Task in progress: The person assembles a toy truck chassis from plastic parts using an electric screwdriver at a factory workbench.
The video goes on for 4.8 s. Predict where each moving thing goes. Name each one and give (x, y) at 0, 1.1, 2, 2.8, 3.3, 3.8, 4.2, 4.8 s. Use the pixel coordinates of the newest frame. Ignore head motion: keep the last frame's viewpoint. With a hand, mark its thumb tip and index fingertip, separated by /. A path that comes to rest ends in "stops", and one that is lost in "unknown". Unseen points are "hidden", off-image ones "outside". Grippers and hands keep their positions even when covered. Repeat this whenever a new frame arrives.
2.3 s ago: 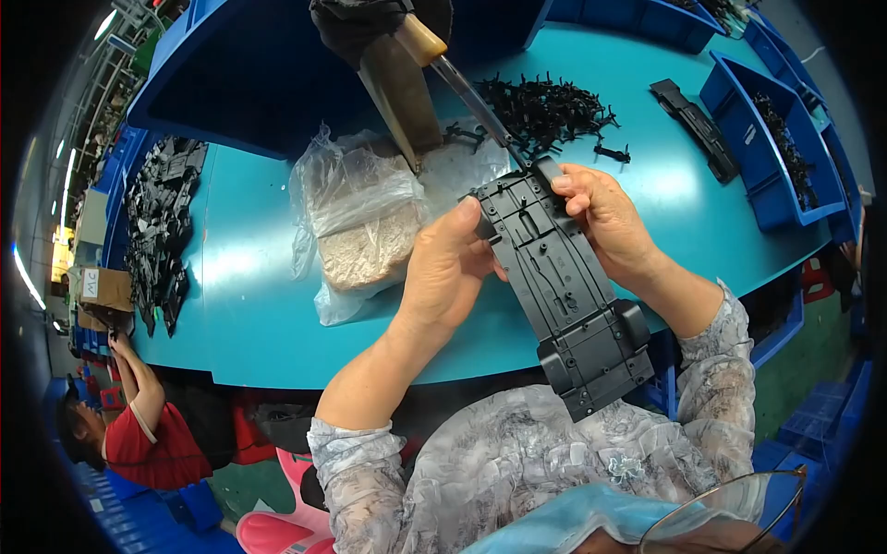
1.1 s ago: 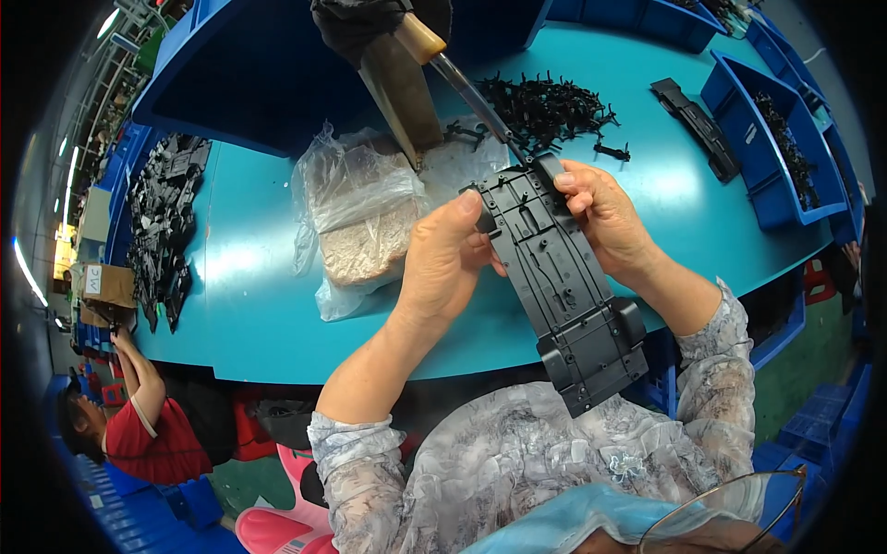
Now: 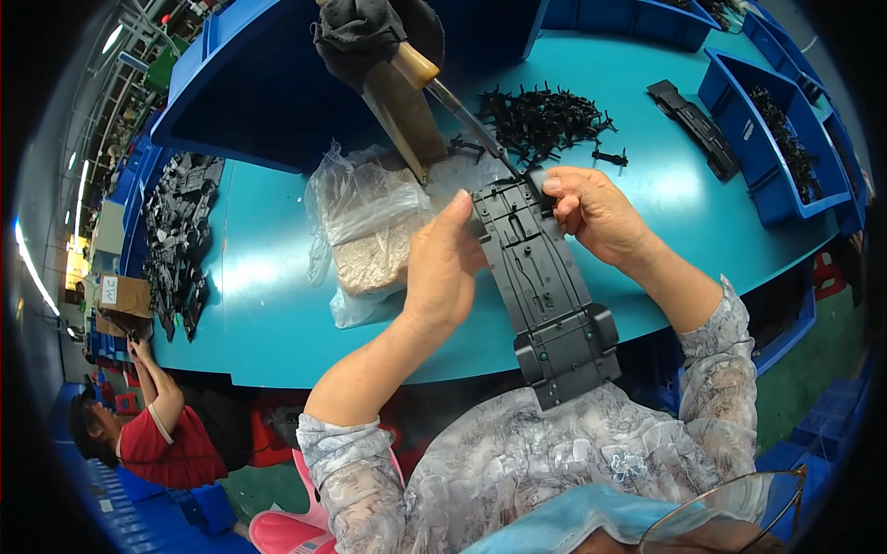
black plastic toy truck chassis: (541, 284) (514, 261) (512, 263) (501, 260) (513, 259) (509, 258) (510, 259) (528, 258)
left hand: (460, 196)/(494, 198) (451, 164)/(481, 161) (449, 161)/(480, 160) unknown
right hand: (554, 179)/(551, 192) (538, 161)/(556, 174) (539, 160)/(564, 176) (541, 163)/(551, 174) (542, 158)/(560, 173) (542, 158)/(560, 173) (542, 155)/(566, 169) (545, 158)/(558, 167)

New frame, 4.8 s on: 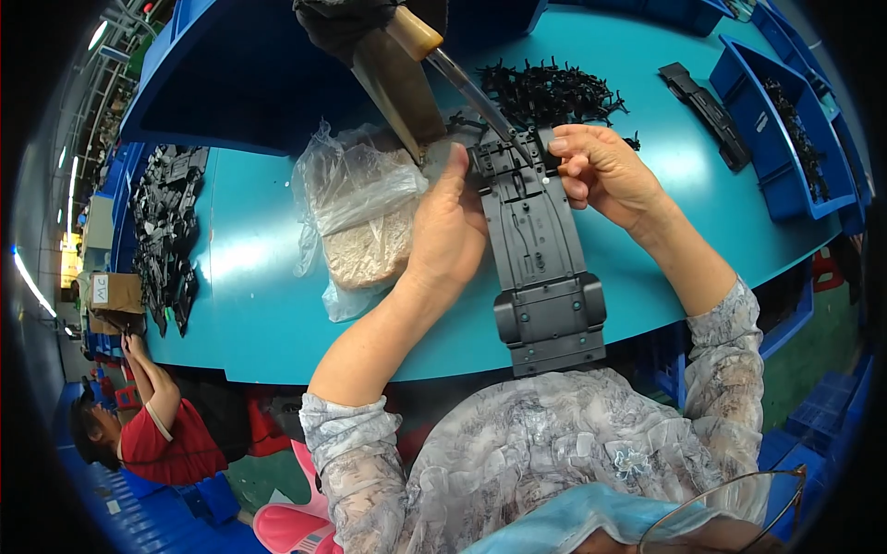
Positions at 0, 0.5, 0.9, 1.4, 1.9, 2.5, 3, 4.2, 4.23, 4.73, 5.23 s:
black plastic toy truck chassis: (538, 249) (582, 257) (599, 261) (604, 264) (603, 266) (601, 266) (602, 268) (595, 265) (595, 265) (590, 255) (580, 256)
left hand: (454, 147)/(497, 146) (482, 169)/(524, 175) (494, 175)/(542, 189) (497, 170)/(548, 185) (494, 171)/(546, 187) (492, 170)/(544, 187) (493, 166)/(544, 185) (504, 174)/(545, 200) (504, 174)/(545, 199) (502, 180)/(546, 191) (490, 158)/(529, 167)
right hand: (558, 140)/(572, 151) (586, 144)/(605, 162) (604, 146)/(618, 166) (609, 146)/(624, 166) (608, 146)/(626, 168) (608, 146)/(625, 169) (611, 146)/(622, 165) (614, 149)/(607, 166) (614, 151)/(604, 167) (608, 156)/(585, 156) (598, 145)/(595, 163)

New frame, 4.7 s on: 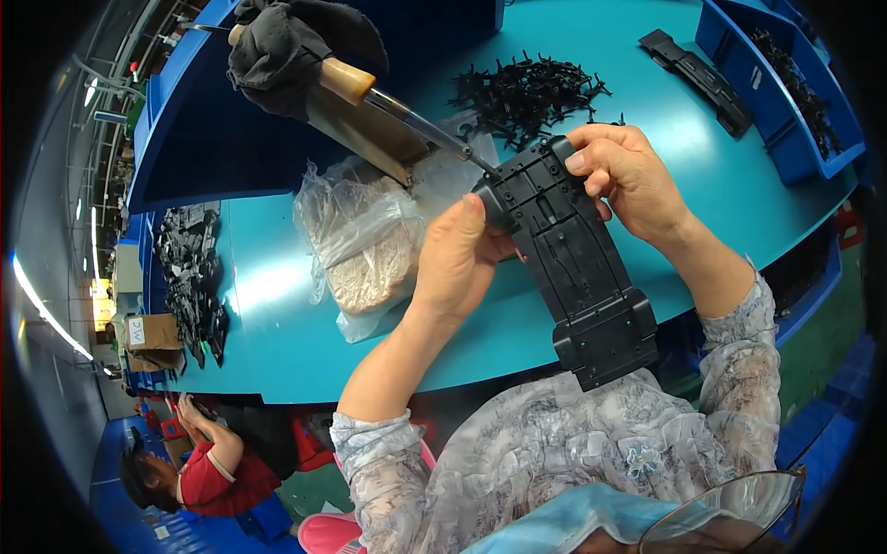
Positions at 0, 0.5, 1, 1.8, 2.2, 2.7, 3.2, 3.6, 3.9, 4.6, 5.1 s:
black plastic toy truck chassis: (572, 259) (565, 259) (562, 252) (563, 251) (566, 253) (565, 255) (568, 256) (565, 258) (567, 258) (550, 247) (551, 255)
left hand: (469, 199)/(520, 199) (461, 175)/(504, 175) (447, 159)/(487, 162) (447, 154)/(484, 158) (447, 155)/(485, 159) (444, 156)/(482, 160) (445, 155)/(484, 160) (446, 154)/(483, 158) (445, 155)/(484, 157) (447, 159)/(483, 153) (454, 180)/(492, 178)
right hand: (579, 153)/(559, 155) (568, 142)/(569, 161) (559, 127)/(586, 151) (563, 125)/(568, 144) (564, 124)/(572, 146) (565, 126)/(569, 144) (567, 126)/(577, 147) (566, 125)/(575, 145) (566, 124)/(577, 146) (553, 133)/(567, 151) (552, 150)/(554, 164)

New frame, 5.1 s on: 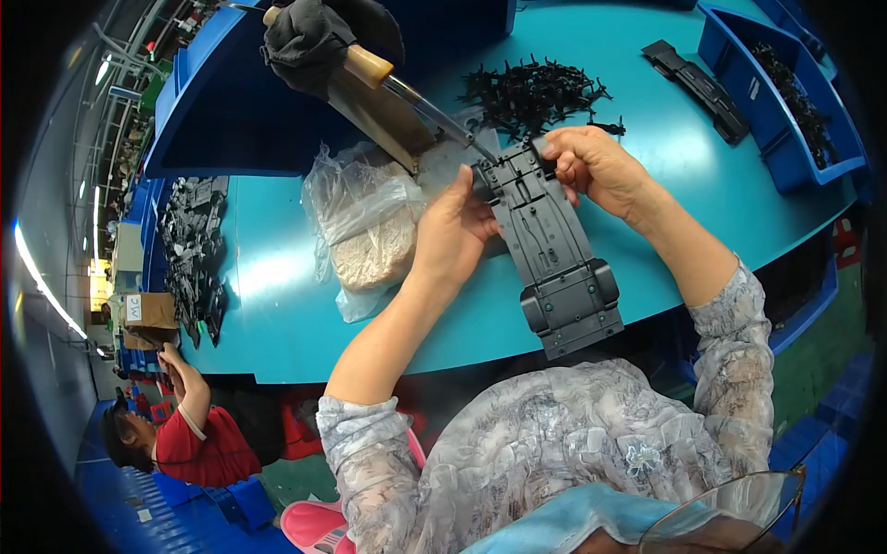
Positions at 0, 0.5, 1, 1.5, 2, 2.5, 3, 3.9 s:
black plastic toy truck chassis: (549, 247) (396, 322) (280, 278) (267, 259) stops
black plastic toy truck chassis: (699, 90) (699, 90) (681, 90) (640, 78) (509, 300) (524, 267) (528, 263) (534, 272)
small black plastic axle part: (607, 127) (607, 127) (607, 127) (607, 127) (607, 127) (608, 128) (580, 161) (532, 217)
left hand: (460, 167)/(496, 168) (316, 264)/(334, 246) (234, 276)/(245, 271) (236, 271)/(230, 260) (474, 225)/(536, 239) (511, 237)/(513, 214) (528, 246)/(516, 206) (538, 254)/(521, 205)
right hand: (553, 144)/(555, 158) (635, 84)/(643, 75) (690, 103)/(701, 73) (663, 100)/(642, 43) (571, 293)/(519, 261) (612, 135)/(609, 116) (591, 159)/(584, 162) (558, 232)/(551, 218)

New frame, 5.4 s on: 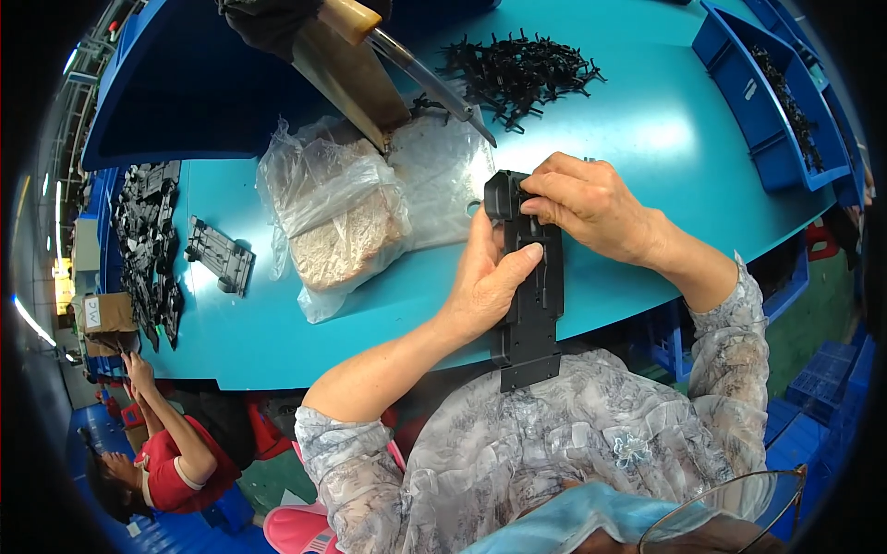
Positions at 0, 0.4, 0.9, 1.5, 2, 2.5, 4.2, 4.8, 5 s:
black plastic toy truck chassis: (529, 281) (529, 281) (530, 282) (530, 284) (531, 282) (534, 283) (534, 286) (526, 280) (553, 280)
small black plastic axle part: (516, 202) (515, 203) (514, 204) (514, 203) (518, 202) (520, 203) (522, 207) (520, 213) (533, 206)
left hand: (538, 253)/(522, 195) (535, 253)/(524, 199) (534, 252)/(526, 202) (501, 219)/(512, 215) (498, 217)/(509, 214) (500, 221)/(505, 217) (510, 224)/(515, 220) (504, 223)/(516, 197) (528, 243)/(516, 189)
right hand: (535, 211)/(536, 194) (535, 212)/(533, 193) (536, 214)/(534, 194) (552, 206)/(542, 178) (555, 206)/(546, 189) (554, 202)/(542, 194) (562, 209)/(548, 191) (520, 278)/(530, 198) (518, 244)/(530, 193)

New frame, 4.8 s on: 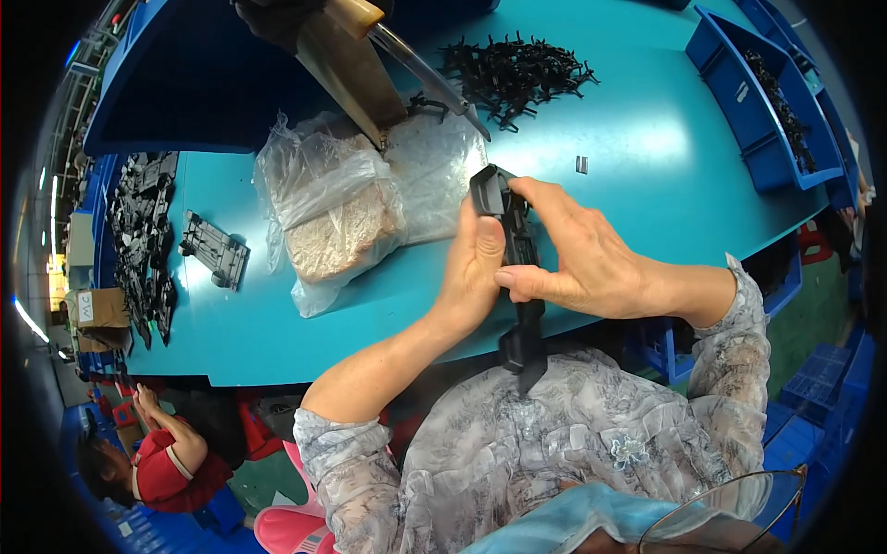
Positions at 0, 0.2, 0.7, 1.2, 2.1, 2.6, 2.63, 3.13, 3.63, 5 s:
black plastic toy truck chassis: (520, 274) (546, 274) (552, 240) (545, 250) (532, 262) stops
left hand: (498, 218)/(510, 193) (521, 238)/(510, 185) (486, 202)/(507, 206) (481, 206)/(498, 216) (452, 194)/(473, 205) (435, 191)/(473, 194) stops
right hand: (513, 271)/(524, 194) (512, 237)/(524, 189) (551, 176)/(532, 164) (545, 177)/(524, 166) (534, 155)/(531, 160) (530, 145)/(539, 159) (530, 144)/(540, 159) (529, 142)/(540, 159) (527, 142)/(534, 157) (539, 138)/(531, 150)

